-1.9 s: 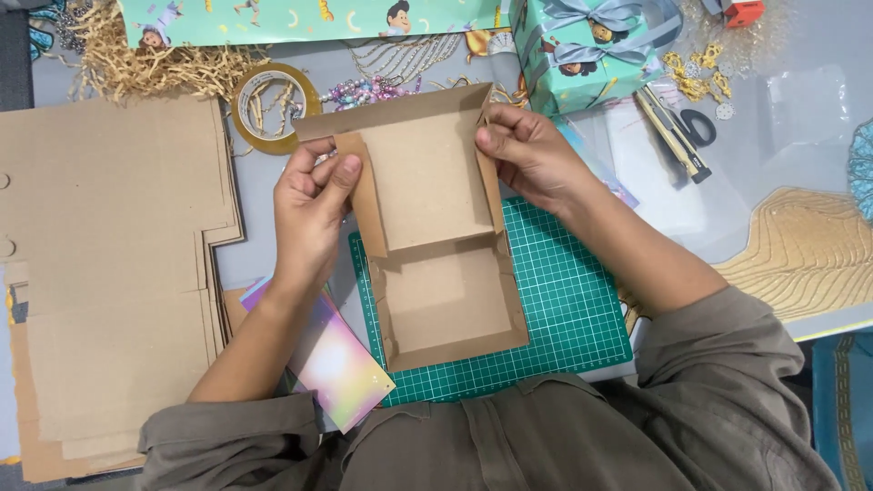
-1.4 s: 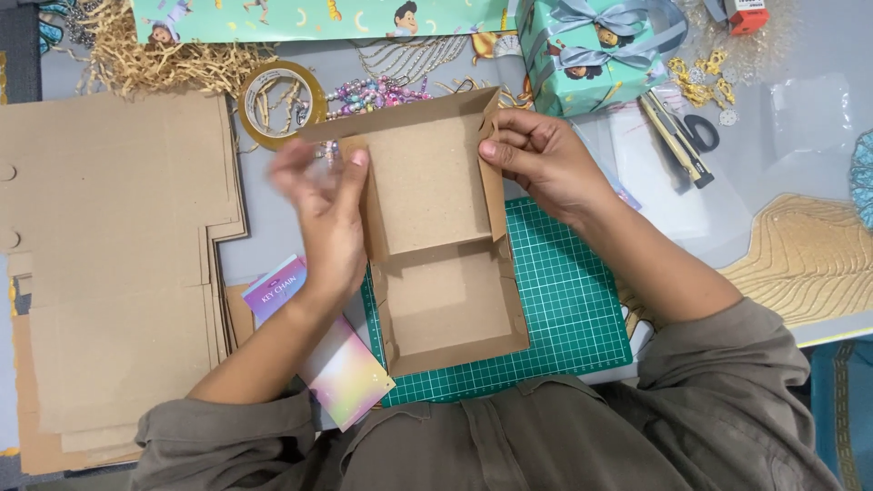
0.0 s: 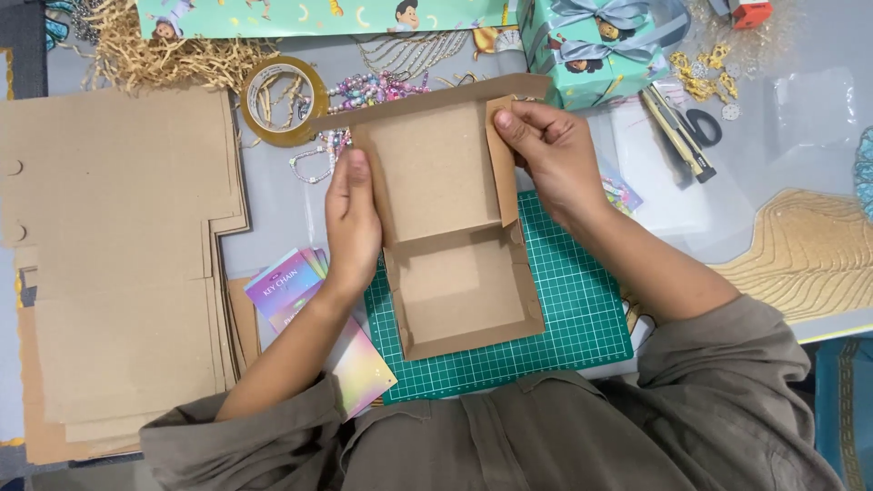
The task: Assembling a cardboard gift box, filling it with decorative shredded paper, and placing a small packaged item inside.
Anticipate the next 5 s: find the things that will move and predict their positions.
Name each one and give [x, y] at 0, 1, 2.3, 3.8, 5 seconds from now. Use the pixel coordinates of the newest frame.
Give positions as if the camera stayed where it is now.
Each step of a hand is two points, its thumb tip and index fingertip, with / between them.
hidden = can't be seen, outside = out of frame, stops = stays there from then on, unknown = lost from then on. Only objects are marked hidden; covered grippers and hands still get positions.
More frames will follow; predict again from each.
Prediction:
brown cardboard box with hinged lid: [447, 228] [436, 218] [457, 247] [452, 247] [458, 257]
left hand: [350, 156]/[378, 147] [360, 198]/[370, 185] [370, 159]/[381, 173] [360, 180]/[335, 179] [357, 148]/[361, 151]
right hand: [496, 109]/[486, 109] [498, 176]/[497, 183] [506, 137]/[501, 138] [360, 113]/[348, 128] [356, 150]/[342, 111]

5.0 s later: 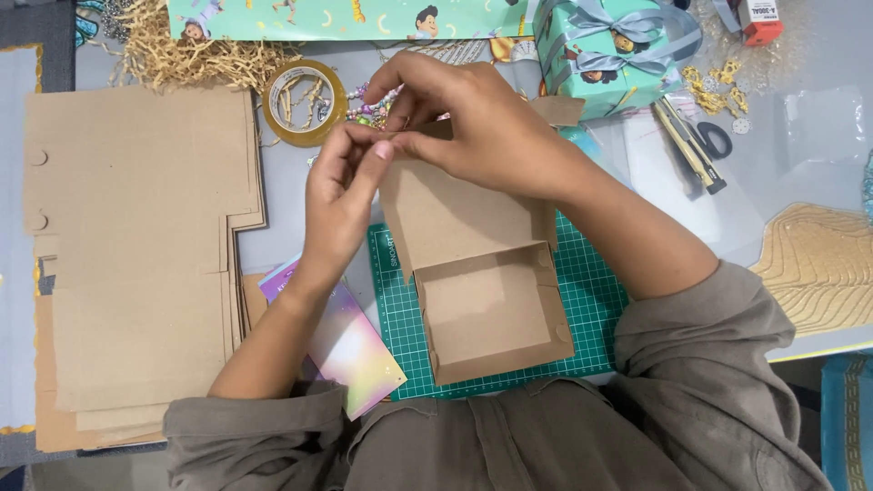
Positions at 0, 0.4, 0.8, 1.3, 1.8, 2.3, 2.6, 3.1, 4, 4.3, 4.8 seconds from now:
brown cardboard box with hinged lid: [477, 252] [480, 247] [484, 250] [464, 249] [465, 259] [463, 265] [461, 271] [467, 263] [467, 260] [469, 251] [469, 247]
left hand: [383, 144]/[386, 147] [390, 144]/[383, 154] [398, 144]/[394, 152] [381, 140]/[374, 146] [486, 125]/[494, 100] [460, 144]/[507, 125] [465, 148]/[507, 146] [479, 128]/[486, 119] [491, 122]/[487, 132] [432, 104]/[439, 81] [367, 150]/[381, 126]
right hand: [384, 145]/[375, 105] [400, 132]/[378, 86] [401, 144]/[400, 135] [525, 131]/[502, 110] [513, 137]/[500, 100] [539, 160]/[514, 127] [540, 170]/[510, 130] [504, 133]/[503, 123] [504, 126]/[503, 114] [516, 111]/[518, 112] [523, 137]/[523, 102]

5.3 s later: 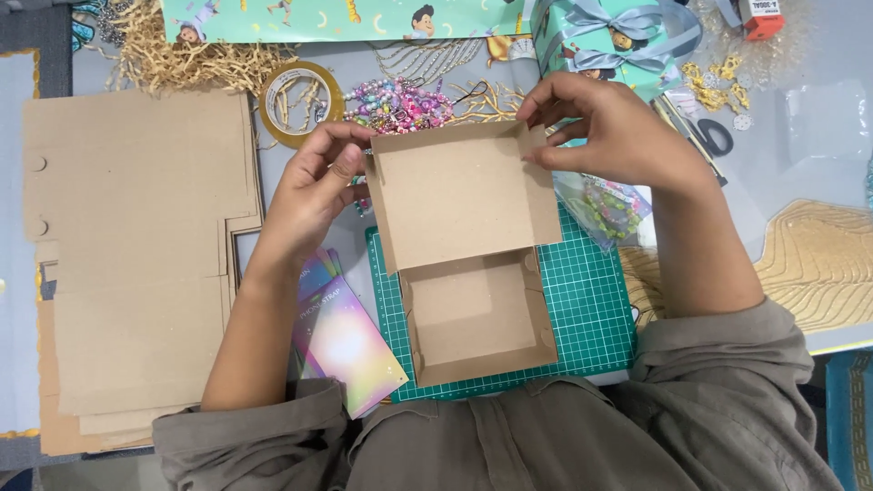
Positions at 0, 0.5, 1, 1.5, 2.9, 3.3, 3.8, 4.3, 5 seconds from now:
left hand: [355, 148]/[370, 139] [368, 156]/[359, 169] [371, 158]/[378, 172] [370, 158]/[376, 170] [363, 154]/[373, 169] [368, 155]/[376, 171] [370, 156]/[379, 170] [369, 156]/[374, 170] [371, 162]/[378, 176]
right hand: [537, 154]/[525, 123] [401, 157]/[361, 134] [405, 165]/[390, 157] [396, 171]/[389, 156] [404, 173]/[394, 145] [404, 178]/[394, 148] [402, 176]/[393, 152] [405, 176]/[396, 156] [405, 183]/[391, 160]

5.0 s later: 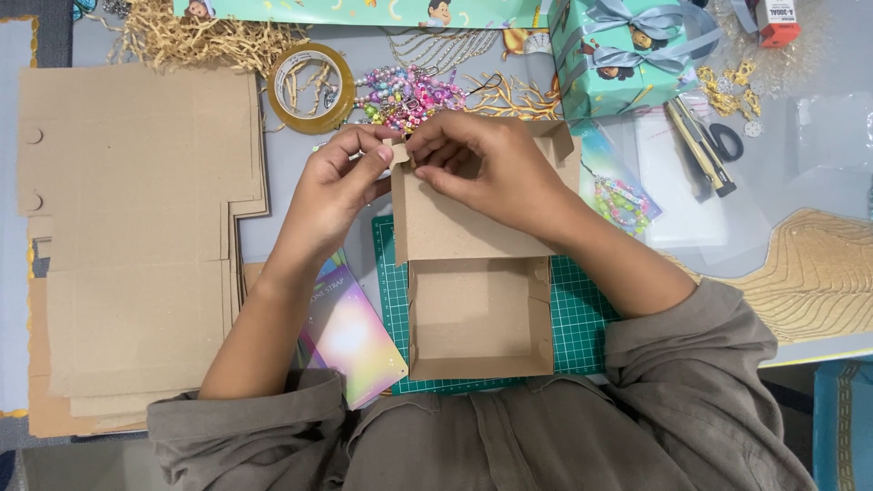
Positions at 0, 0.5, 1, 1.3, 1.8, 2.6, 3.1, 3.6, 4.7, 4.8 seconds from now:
brown cardboard box with hinged lid: [480, 254] [480, 255] [483, 256] [477, 258] [467, 249] [469, 256] [468, 260] stops
left hand: [386, 148]/[392, 164] [395, 153]/[394, 158] [397, 161]/[397, 135] [402, 164]/[407, 129] [392, 147]/[387, 124] [371, 162]/[344, 190] [416, 167]/[350, 135] [500, 154]/[512, 146] [496, 150]/[494, 117] [498, 151]/[495, 117]
right hand: [422, 171]/[410, 147] [406, 164]/[403, 136] [414, 133]/[396, 129] [402, 132]/[414, 147] [515, 86]/[517, 39] [529, 143]/[525, 121] [538, 164]/[525, 114] [542, 158]/[528, 115] [511, 147]/[511, 127] [510, 146]/[510, 126]

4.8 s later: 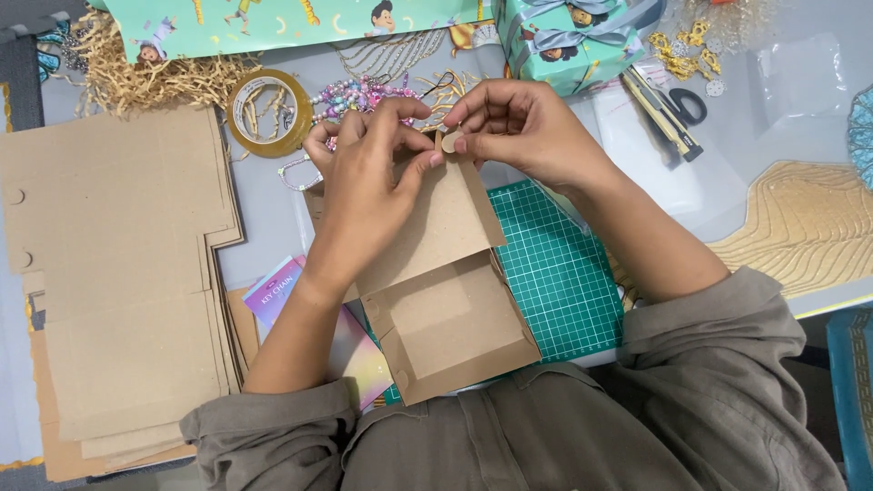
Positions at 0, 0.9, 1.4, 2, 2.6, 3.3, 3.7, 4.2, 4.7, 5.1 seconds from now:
brown cardboard box with hinged lid: [428, 269] [424, 277] [424, 278] [440, 235] [434, 221] [435, 198] [433, 203] stops
left hand: [437, 152]/[429, 120] [413, 142]/[424, 124] [437, 164]/[439, 131] [352, 134]/[339, 144] [343, 134]/[337, 134] [345, 118]/[316, 150] [394, 336]/[344, 204] [402, 343]/[351, 219] [216, 166]/[190, 136] [168, 110]/[149, 63]
right hand: [451, 145]/[448, 126] [454, 156]/[442, 125] [433, 167]/[443, 146] [485, 106]/[491, 86] [488, 105]/[498, 57] [492, 84]/[495, 27] [512, 243]/[494, 160] [510, 257]/[505, 179] [269, 113]/[241, 91] [224, 74]/[196, 67]

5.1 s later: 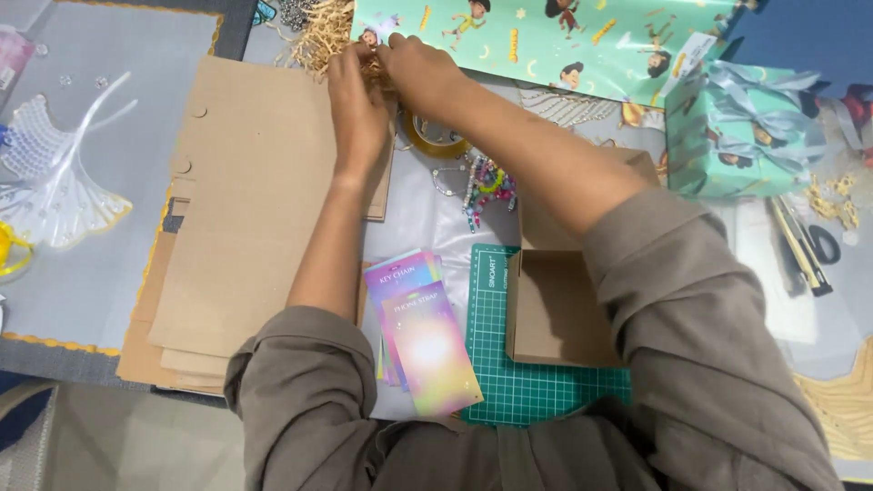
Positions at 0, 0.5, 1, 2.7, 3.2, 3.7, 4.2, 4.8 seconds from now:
clump of tan shredded paper: [366, 63] [373, 66] [389, 68] [493, 45] [407, 102] [413, 100] [433, 58] [440, 94]
left hand: [364, 94]/[374, 53] [387, 93]/[382, 65] [402, 89]/[387, 66] [372, 87]/[391, 63] [388, 78]/[413, 54] [389, 77]/[413, 63] [393, 103]/[392, 53] [395, 76]/[390, 67]
right hand: [410, 79]/[389, 65] [396, 69]/[392, 70] [393, 67]/[387, 60] [557, 50]/[544, 50] [409, 105]/[398, 103] [426, 95]/[410, 27] [442, 55]/[435, 40] [465, 81]/[441, 30]

